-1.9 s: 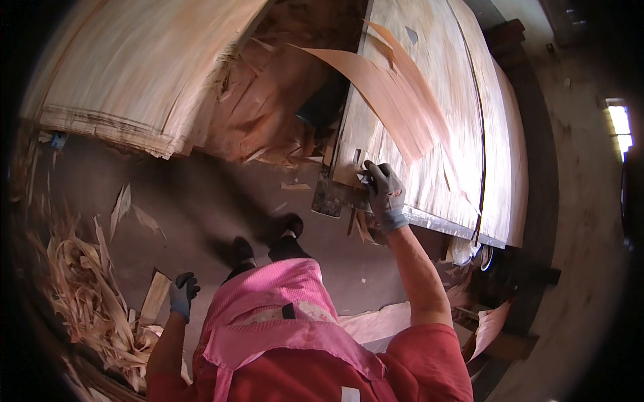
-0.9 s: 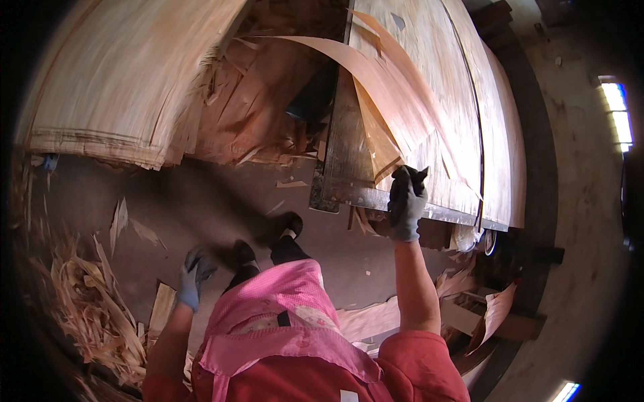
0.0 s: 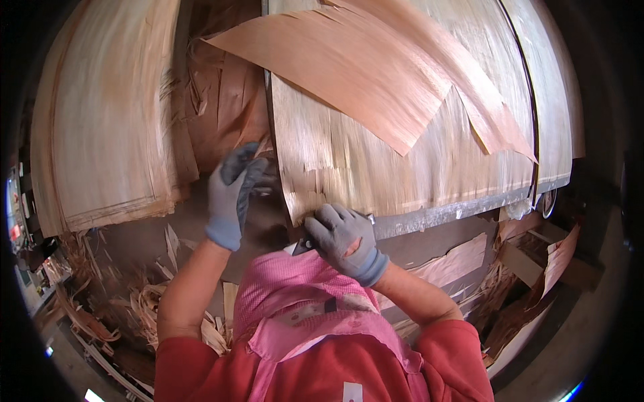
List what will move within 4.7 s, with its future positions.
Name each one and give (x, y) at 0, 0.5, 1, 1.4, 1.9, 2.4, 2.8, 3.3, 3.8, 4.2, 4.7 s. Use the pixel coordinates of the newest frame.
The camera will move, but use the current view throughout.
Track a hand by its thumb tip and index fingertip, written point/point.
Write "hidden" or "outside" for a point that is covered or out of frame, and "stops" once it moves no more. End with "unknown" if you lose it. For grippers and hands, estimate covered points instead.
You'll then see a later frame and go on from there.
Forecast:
utility knife: (306, 245) (345, 245) (354, 248) (335, 245) (312, 207) (306, 212) (353, 200) (346, 169) (340, 172) (331, 194) (327, 187)
large jagged pink veneer piece: (387, 65) (387, 65) (387, 65) (387, 65) (387, 65) (387, 65) (387, 65) (387, 65) (387, 65) (357, 61) (367, 61)
large pale veneer sheet: (473, 35) (505, 75) stops
white tape strip: hidden hidden hidden (299, 189) (300, 182) (312, 171) stops
left hand: (255, 163)/(252, 146) (306, 167)/(320, 127) outside (289, 194)/(295, 192) (319, 166)/(313, 173) (296, 164)/(292, 180) (228, 174)/(234, 179) (216, 174)/(229, 176) (245, 65)/(271, 70) (238, 43)/(239, 40) (250, 15)/(266, 31)
right hand: (314, 239)/(310, 223) (355, 239)/(352, 212) (356, 244)/(357, 216) (352, 238)/(355, 204) (324, 204)/(331, 166) (316, 207)/(310, 173) (357, 190)/(365, 148) (360, 172)/(356, 144) (351, 172)/(355, 149) (341, 197)/(343, 168) (339, 189)/(336, 165)

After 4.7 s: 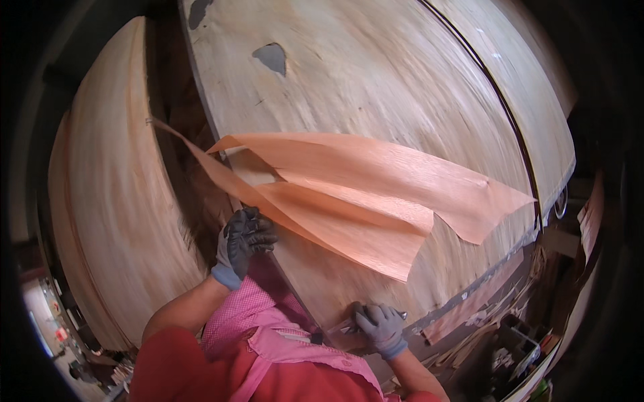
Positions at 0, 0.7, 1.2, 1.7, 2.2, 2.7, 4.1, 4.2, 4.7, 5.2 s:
utility knife: (353, 328) (378, 187) (425, 45) (377, 57) (413, 182) (425, 208) (460, 185) (469, 174) (309, 75) (279, 52)
large jagged pink veneer piece: (352, 197) (314, 191) (351, 81) (312, 85) (322, 88) (312, 84) (301, 58) (292, 55) (243, 22) (243, 22)
left hand: (235, 214)/(256, 213) (241, 196)/(238, 176) (236, 13)/(238, 21) (255, 45)/(254, 49) (253, 43)/(244, 46) (237, 39)/(233, 44) (248, 31)/(243, 37) (245, 33)/(240, 39) (246, 24)/(246, 1) (253, 43)/(252, 13)
right hand: (363, 324)/(355, 311) (372, 185)/(378, 173) (401, 57)/(408, 50) (370, 58)/(378, 50) (399, 179)/(416, 173) (413, 203)/(429, 200) (460, 171)/(463, 170) (463, 162)/(471, 159) (305, 84)/(308, 82) (278, 66)/(282, 57)

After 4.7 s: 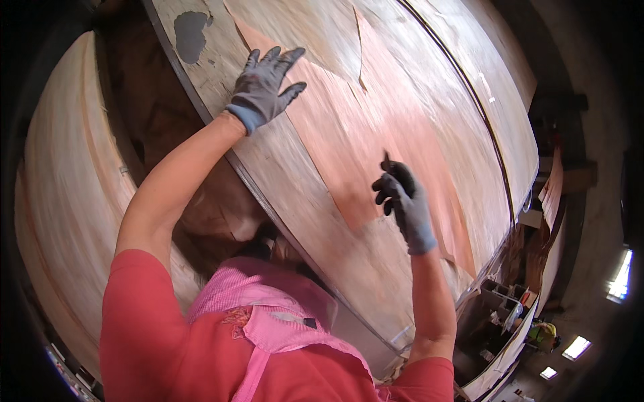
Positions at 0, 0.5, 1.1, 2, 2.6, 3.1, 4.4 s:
utility knife: (387, 164) (352, 129) (317, 97) (335, 180) (397, 222) (326, 91) (406, 129)
large jagged pink veneer piece: (372, 146) (372, 146) (372, 146) (372, 146) (372, 146) (372, 146) (404, 171)
left hand: (298, 78)/(304, 48) (299, 98)/(300, 60) (302, 94)/(299, 59) (300, 92)/(311, 64) (348, 148)/(354, 120) (348, 150)/(355, 125) (349, 155)/(352, 123)
right hand: (389, 177)/(383, 168) (357, 150)/(352, 134) (322, 116)/(323, 89) (351, 202)/(343, 170) (416, 236)/(397, 216) (352, 108)/(327, 85) (407, 160)/(409, 130)

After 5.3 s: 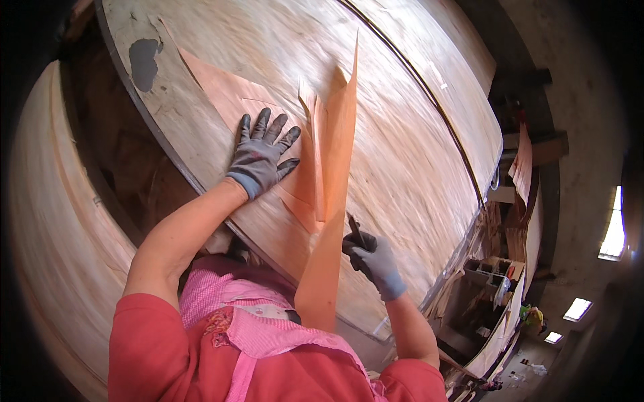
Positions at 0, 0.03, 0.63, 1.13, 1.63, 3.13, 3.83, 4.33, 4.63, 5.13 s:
utility knife: (354, 227) (358, 225) (398, 210) (430, 157) (309, 130) (370, 214) (325, 309) (325, 139) stops
large jagged pink veneer piece: (335, 176) (336, 175) (360, 163) (337, 131) (337, 131) (342, 152) (297, 196) (241, 204) (210, 196) (193, 222)
leaf-shaped pink veneer patch: hidden hidden hidden hidden hidden hidden hidden (301, 146) (292, 143) (282, 139)
narrow pink veneer strip: hidden hidden hidden hidden hidden hidden hidden (224, 91) (226, 90) (228, 149)
left hand: (294, 159)/(295, 128) (294, 159)/(295, 127) (294, 159)/(296, 128) (294, 161)/(296, 128) (295, 161)/(296, 128) (294, 160)/(296, 127) (293, 156)/(296, 124) (298, 155)/(297, 122) (260, 122)/(258, 87) (187, 131)/(193, 122)
right hand: (348, 241)/(345, 241) (349, 240)/(347, 238) (391, 221)/(396, 221) (414, 172)/(419, 166) (318, 148)/(317, 122) (366, 244)/(376, 206) (340, 302)/(327, 289) (315, 154)/(309, 156) stops

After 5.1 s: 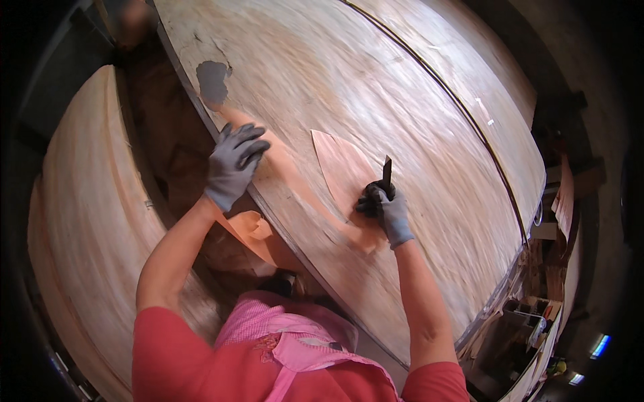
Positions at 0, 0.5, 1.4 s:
leaf-shaped pink veneer patch: (344, 171) (354, 175) (359, 173)
narrow pink veneer strip: (292, 176) (215, 247) hidden
left hand: (257, 154)/(264, 146) (200, 244)/(202, 238) (225, 289)/(222, 283)

